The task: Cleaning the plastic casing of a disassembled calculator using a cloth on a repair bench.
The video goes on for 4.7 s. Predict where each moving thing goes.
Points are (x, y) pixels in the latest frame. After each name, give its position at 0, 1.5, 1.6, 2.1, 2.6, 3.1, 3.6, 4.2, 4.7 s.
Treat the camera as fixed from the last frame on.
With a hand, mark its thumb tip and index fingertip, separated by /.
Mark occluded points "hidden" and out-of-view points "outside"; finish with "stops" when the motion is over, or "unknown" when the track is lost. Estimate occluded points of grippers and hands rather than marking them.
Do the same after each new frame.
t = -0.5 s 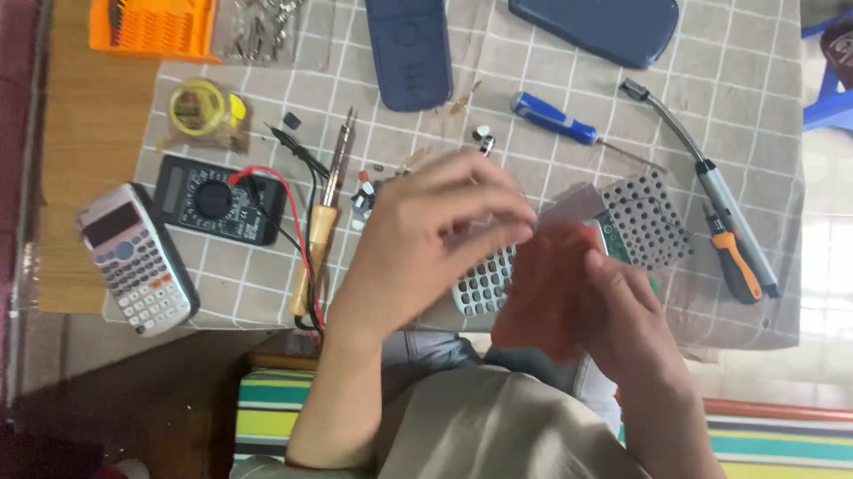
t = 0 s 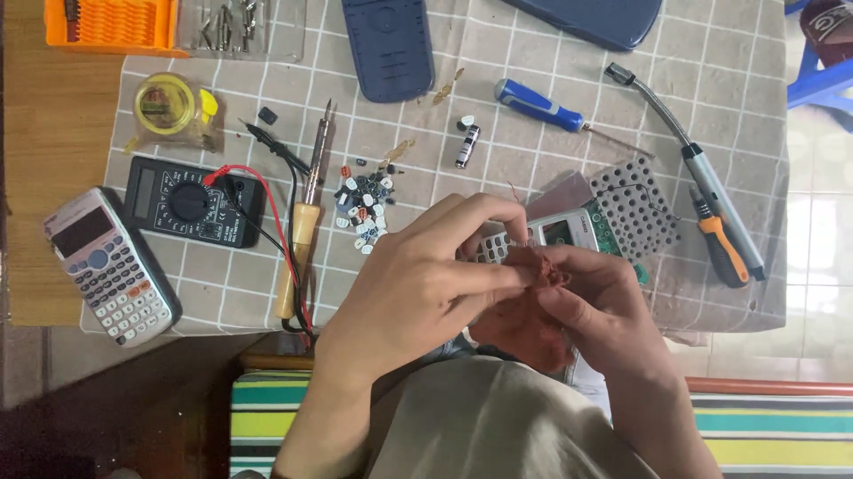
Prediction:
reddish-brown cloth: (526, 319) (534, 306) (532, 308) (541, 296) (533, 307) (535, 303) (555, 296) (575, 303) (553, 287)
small calculator key with dark underside: (461, 125) (461, 125) (461, 125) (461, 125) (461, 125) (461, 125) (461, 125) (461, 124) (481, 148)
left hand: (524, 279)/(519, 288) (527, 249)/(538, 233) (525, 241)/(535, 226) (540, 254)/(535, 244) (537, 248)/(530, 249) (526, 246)/(543, 232) (365, 181)/(375, 163) (456, 129)/(455, 127) (565, 245)/(569, 221)
right hand: (544, 289)/(523, 267) (545, 266)/(532, 252) (544, 262)/(533, 256) (562, 246)/(542, 252) (547, 266)/(533, 252) (549, 253)/(536, 257) (588, 252)/(568, 255) (608, 266)/(592, 265) (601, 253)/(575, 282)

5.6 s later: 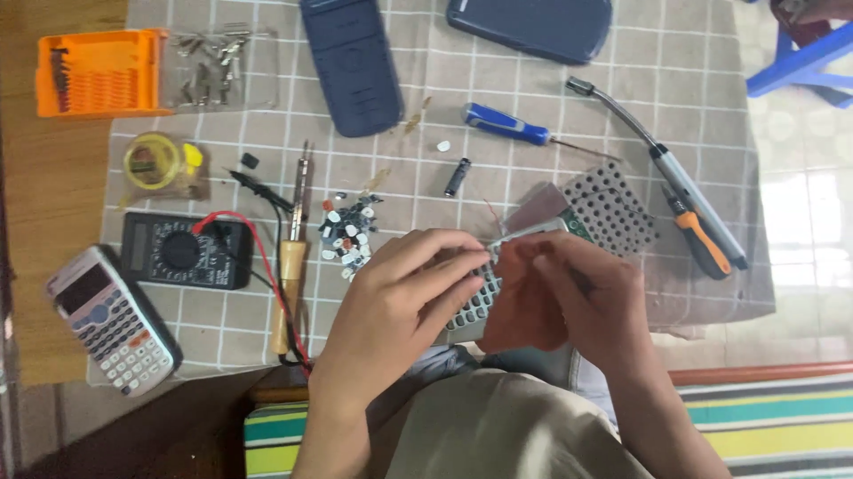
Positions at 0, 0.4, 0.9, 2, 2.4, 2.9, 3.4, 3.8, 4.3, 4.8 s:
reddish-brown cloth: (525, 299) (525, 325) (522, 323) (532, 316) (536, 317) (535, 302) (515, 315) (527, 307) (535, 301) (542, 312)
white calculator key: (443, 145) (443, 145) (443, 145) (443, 145) (443, 145) (466, 186) (501, 250) (512, 254) (525, 258) (536, 262)
left hand: (479, 277)/(487, 256) (511, 297)/(524, 277) (511, 285)/(524, 273) (344, 216)/(357, 204) (426, 168)/(431, 147) (521, 252)/(520, 239) (491, 270)/(492, 253) (458, 221)/(457, 199) (501, 249)/(505, 214) (536, 276)/(543, 252)
right hand: (545, 259)/(520, 256) (531, 284)/(528, 282) (522, 289)/(534, 297) (551, 282)/(543, 284) (557, 280)/(552, 286) (566, 258)/(541, 276) (526, 270)/(513, 270) (548, 256)/(534, 267) (551, 254)/(527, 259) (543, 259)/(530, 281)

